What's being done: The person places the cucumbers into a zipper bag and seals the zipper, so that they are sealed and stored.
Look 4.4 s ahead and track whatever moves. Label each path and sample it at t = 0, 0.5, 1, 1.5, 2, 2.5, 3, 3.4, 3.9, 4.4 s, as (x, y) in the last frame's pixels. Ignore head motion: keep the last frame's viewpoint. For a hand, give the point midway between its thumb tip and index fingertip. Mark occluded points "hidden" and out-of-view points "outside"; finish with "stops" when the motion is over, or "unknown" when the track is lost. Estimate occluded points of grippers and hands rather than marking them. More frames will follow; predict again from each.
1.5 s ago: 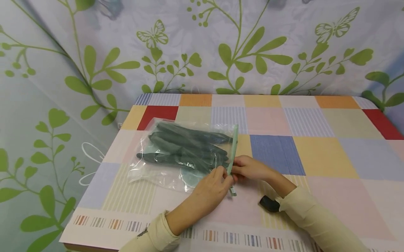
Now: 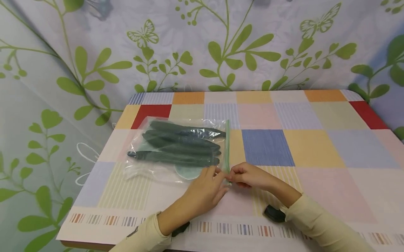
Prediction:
left hand: (232, 185) (242, 187) (239, 183) (239, 186) (237, 185) (235, 185) stops
right hand: (235, 183) (239, 181) (239, 180) (235, 169) (233, 156) (234, 140) (232, 140) (232, 136) (232, 132) (231, 127)

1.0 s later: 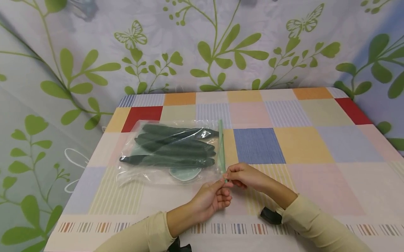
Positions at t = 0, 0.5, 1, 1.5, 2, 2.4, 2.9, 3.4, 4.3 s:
right hand: (231, 180) (228, 169) (225, 156) (226, 140) (224, 139) (224, 136) (224, 131) (223, 127) (228, 117)

